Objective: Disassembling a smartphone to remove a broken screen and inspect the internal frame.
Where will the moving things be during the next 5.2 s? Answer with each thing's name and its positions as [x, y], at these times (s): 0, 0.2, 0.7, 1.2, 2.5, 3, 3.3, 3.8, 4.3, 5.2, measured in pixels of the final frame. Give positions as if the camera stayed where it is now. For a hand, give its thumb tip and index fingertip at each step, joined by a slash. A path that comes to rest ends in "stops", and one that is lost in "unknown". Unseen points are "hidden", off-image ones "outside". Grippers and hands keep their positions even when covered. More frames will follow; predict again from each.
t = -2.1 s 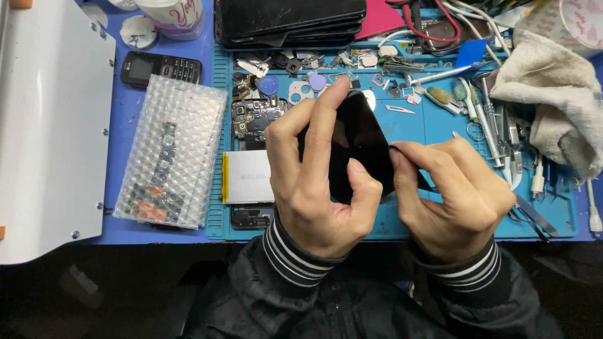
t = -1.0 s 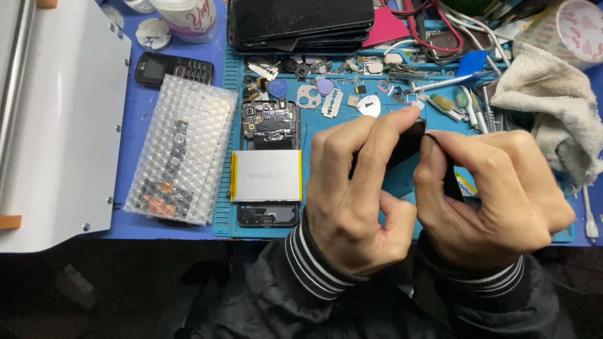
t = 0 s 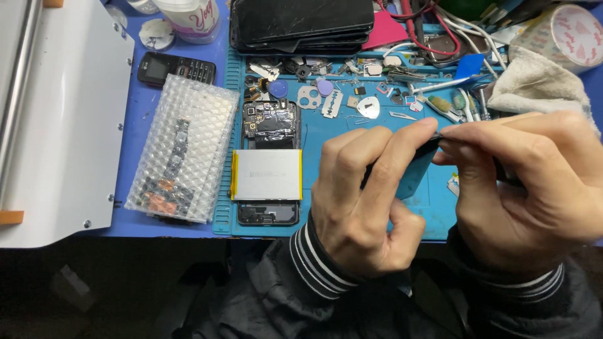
cracked black smartphone screen assembly: [413, 174] [410, 181] [406, 188] [401, 192] [403, 188] [404, 190] [406, 193] [405, 193] [408, 193] [413, 196]
thin black pry tool: [501, 172] [499, 167] hidden hidden hidden hidden [503, 195] [495, 197] hidden hidden
left hand: [403, 197]/[422, 123] [412, 197]/[425, 128] [411, 202]/[425, 155] [408, 208]/[417, 165] [408, 211]/[411, 150] [402, 214]/[402, 162] [410, 216]/[415, 169] [407, 211]/[421, 156] [414, 216]/[428, 162] [408, 199]/[432, 160]
right hand: [452, 124]/[461, 128] [447, 130]/[453, 130] [444, 143]/[451, 140] [447, 164]/[439, 148] [445, 152]/[443, 141] [457, 149]/[457, 145] [456, 148]/[469, 151] [457, 152]/[462, 149] [457, 156]/[454, 151] [460, 159]/[457, 154]

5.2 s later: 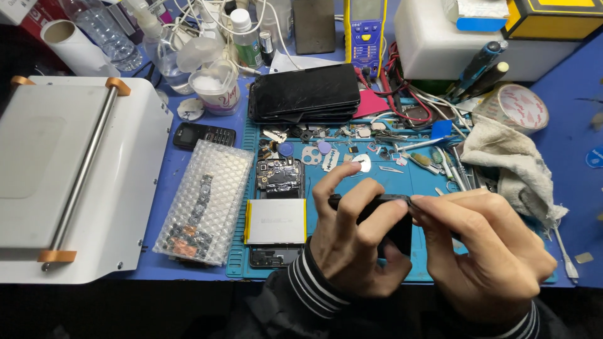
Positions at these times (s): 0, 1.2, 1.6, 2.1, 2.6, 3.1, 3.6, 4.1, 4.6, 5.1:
cracked black smartphone screen assembly: [394, 234] [390, 222] [391, 220] [385, 216] [360, 191] [345, 173] [356, 172] [371, 181] [366, 182] [364, 186]
thin black pry tool: hidden [449, 209] [449, 213] [434, 209] [404, 198] [390, 205] [413, 188] [411, 187] [387, 192] [381, 193]
left hand: [393, 239]/[401, 202] [402, 245]/[403, 185] [402, 240]/[402, 182] [402, 224]/[389, 172] [385, 200]/[357, 154] [362, 187]/[328, 142] [372, 185]/[333, 145] [384, 195]/[344, 151] [381, 200]/[353, 155] [378, 203]/[355, 159]
right hand: [428, 203]/[422, 198] [422, 186]/[419, 176] [418, 187]/[420, 178] [406, 183]/[406, 172] [379, 175]/[383, 160] [365, 190]/[361, 176] [411, 178]/[415, 173] [420, 181]/[401, 163] [388, 209]/[400, 190] [379, 211]/[392, 195]

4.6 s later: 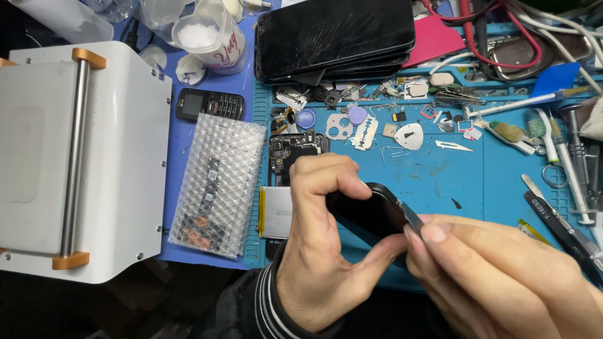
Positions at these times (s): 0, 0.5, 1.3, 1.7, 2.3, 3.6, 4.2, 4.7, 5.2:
cracked black smartphone screen assembly: [379, 218] [375, 224] [383, 234] [391, 247] [419, 289] [458, 236] [450, 218] [438, 224] [438, 210]
thin black pry tool: [415, 220] [403, 226] [445, 263] [492, 289] [546, 274] [491, 226] [541, 248] [528, 257] [505, 254]
left hand: [402, 237]/[360, 186] [398, 241]/[362, 191] [408, 247]/[383, 203] [420, 260]/[388, 217] outside/[458, 208] [365, 215]/[501, 188] [384, 215]/[482, 182] [384, 155]/[496, 191] [403, 193]/[469, 197]
right hand: [414, 241]/[432, 229] [400, 245]/[416, 240] [414, 231]/[430, 217] [435, 249]/[437, 238] [491, 247]/[497, 234] [499, 234]/[495, 228] [504, 235]/[503, 230] [510, 257]/[491, 261] [473, 255]/[481, 254]

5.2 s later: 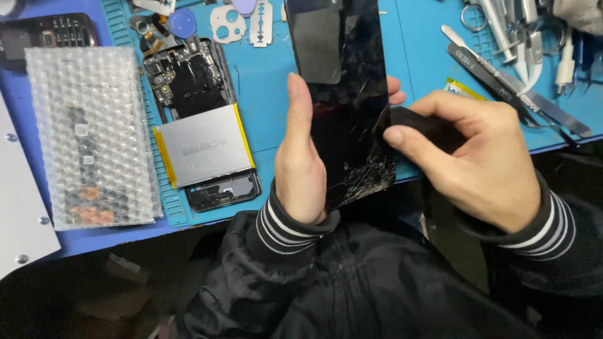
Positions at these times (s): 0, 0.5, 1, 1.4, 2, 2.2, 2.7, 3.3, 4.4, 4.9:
cracked black smartphone screen assembly: [344, 94] [348, 100] [349, 104] [347, 101] [350, 97] [347, 98] [342, 99] [339, 99] [344, 98] [322, 94]
thin black pry tool: [426, 125] [433, 122] [436, 123] [431, 120] [433, 127] [437, 130] [434, 149] [432, 154] [440, 153] [434, 145]
left hand: [294, 82]/[377, 68] [319, 118]/[311, 77] [303, 91]/[321, 73] [302, 87]/[325, 67] [303, 75]/[348, 62] [297, 82]/[314, 68] [290, 82]/[308, 65] [292, 70]/[359, 67] [285, 68]/[384, 68] [257, 91]/[356, 58]
right hand: [395, 138]/[404, 134] [403, 118]/[400, 124] [398, 126]/[384, 127] [409, 127]/[399, 122] [404, 143]/[387, 143] [400, 136]/[399, 152] [406, 159]/[392, 153] [402, 163]/[392, 162] [410, 163]/[395, 165] [414, 152]/[404, 154]

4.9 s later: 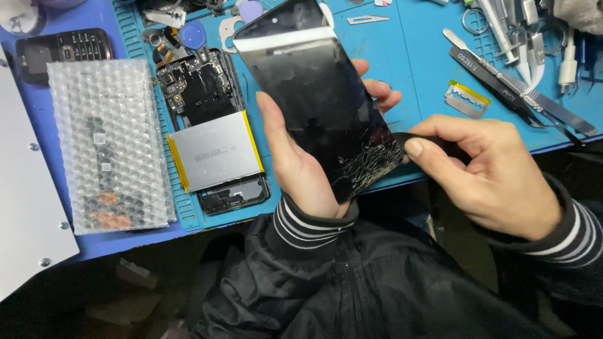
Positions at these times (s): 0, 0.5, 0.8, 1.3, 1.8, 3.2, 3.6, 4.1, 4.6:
cracked black smartphone screen assembly: [322, 99] [331, 102] [327, 98] [335, 104] [338, 103] [391, 117] [416, 141] [419, 151] [428, 159]
thin black pry tool: [435, 145] [433, 152] [435, 146] [436, 158] [435, 161] [504, 65] [566, 56] [568, 67] [570, 66]
left hand: [259, 98]/[354, 63] [268, 85]/[368, 66] [262, 94]/[365, 69] [273, 87]/[377, 72] [276, 81]/[376, 68] [332, 90]/[417, 81] [362, 103]/[450, 115] [372, 101]/[453, 122] [387, 105]/[465, 135]
right hand: [415, 152]/[405, 155] [413, 168]/[409, 177] [416, 161]/[406, 165] [416, 170]/[409, 174] [414, 172]/[410, 183] [459, 69]/[455, 72] [521, 53]/[500, 59] [531, 78]/[516, 83] [520, 71]/[508, 77]

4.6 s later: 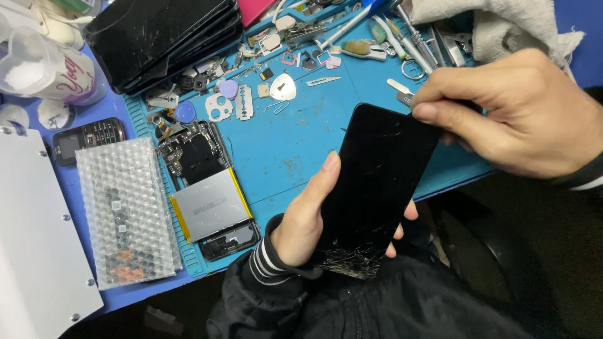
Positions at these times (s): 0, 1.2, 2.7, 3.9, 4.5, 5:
cracked black smartphone screen assembly: [374, 191] [370, 192] [367, 193] [269, 156] [274, 150] [289, 143]
thin black pry tool: [462, 105] [434, 98] [398, 85] [400, 154] [405, 156] [406, 152]
left hand: [330, 154]/[403, 168] [331, 153]/[398, 185] [333, 152]/[394, 180] [191, 185]/[254, 101] [200, 157]/[294, 113] [209, 130]/[322, 101]
right hand: [428, 113]/[421, 119] [407, 102]/[403, 112] [374, 111]/[368, 97] [369, 153]/[368, 168] [376, 164]/[385, 185] [382, 168]/[378, 175]

